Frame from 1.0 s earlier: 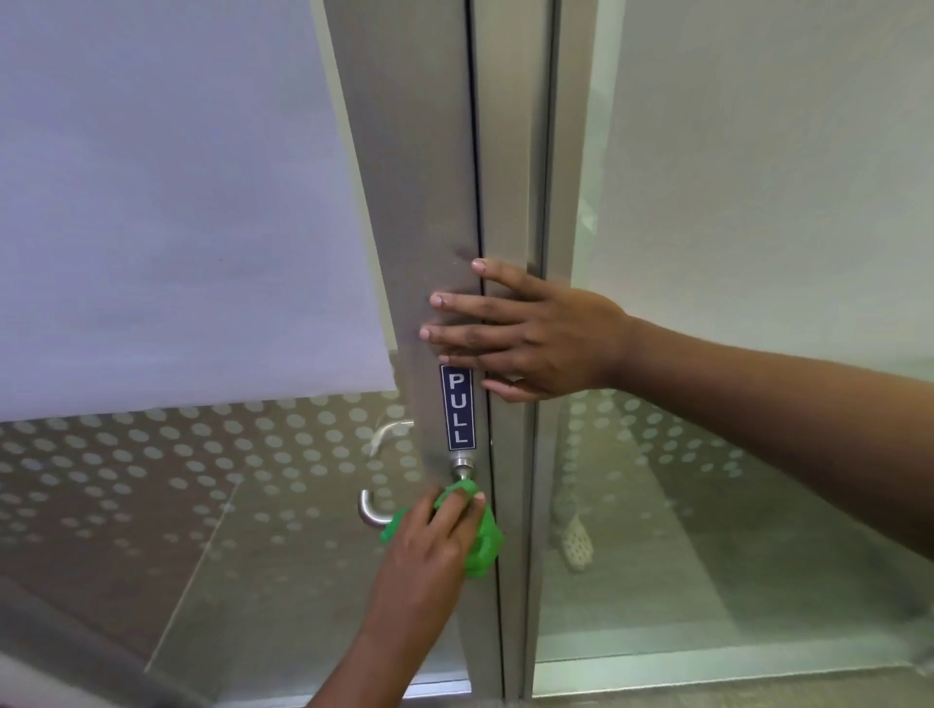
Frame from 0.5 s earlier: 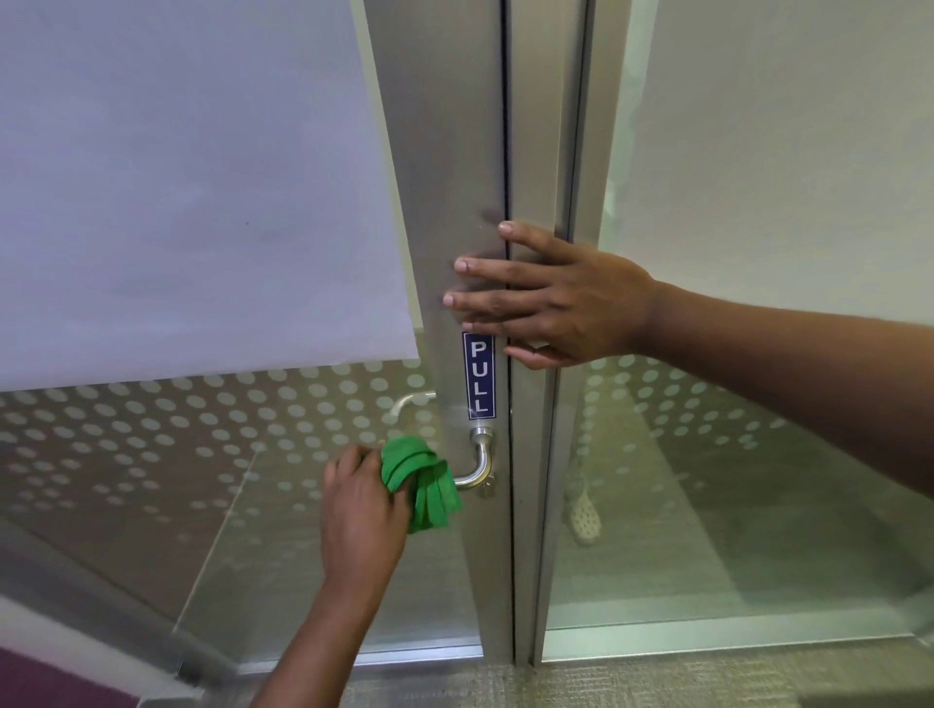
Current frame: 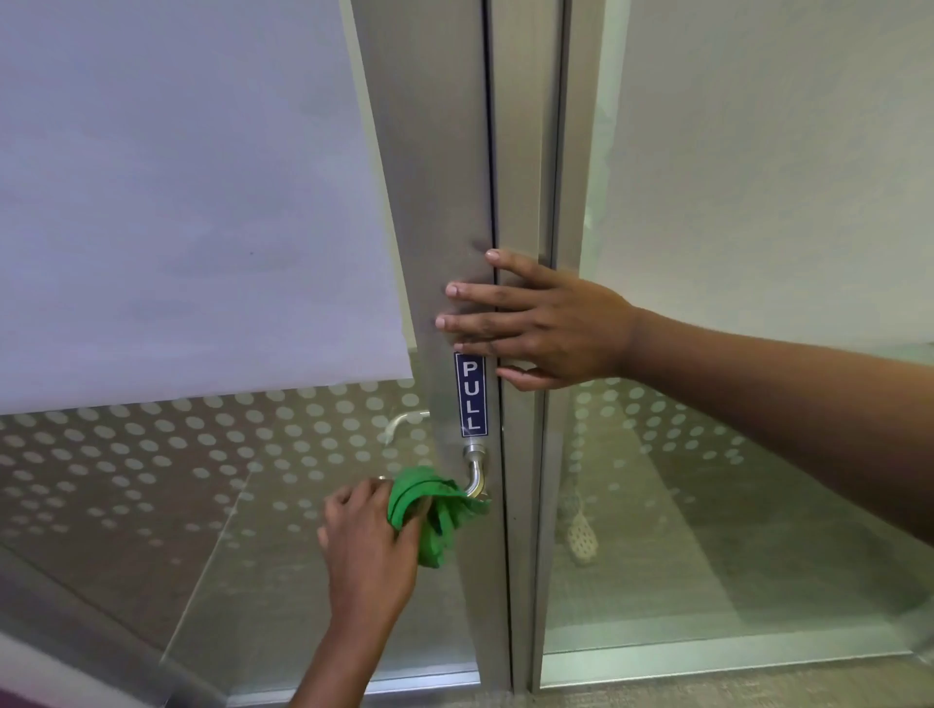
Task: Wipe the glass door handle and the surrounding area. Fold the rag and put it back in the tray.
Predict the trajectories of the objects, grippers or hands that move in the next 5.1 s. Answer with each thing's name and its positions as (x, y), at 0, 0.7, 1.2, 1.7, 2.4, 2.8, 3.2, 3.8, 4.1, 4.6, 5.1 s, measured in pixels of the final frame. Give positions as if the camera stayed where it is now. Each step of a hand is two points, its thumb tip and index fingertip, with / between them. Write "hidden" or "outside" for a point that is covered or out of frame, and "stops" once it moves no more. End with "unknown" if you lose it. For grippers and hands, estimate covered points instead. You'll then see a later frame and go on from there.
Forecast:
green cleaning rag: (432, 511) (737, 497) outside outside outside outside outside outside outside outside outside
left hand: (422, 500)/(414, 493) (717, 464)/(725, 446) outside outside outside outside outside outside outside outside outside
right hand: (490, 360)/(457, 327) (796, 455)/(728, 454) outside outside outside outside outside outside outside outside outside

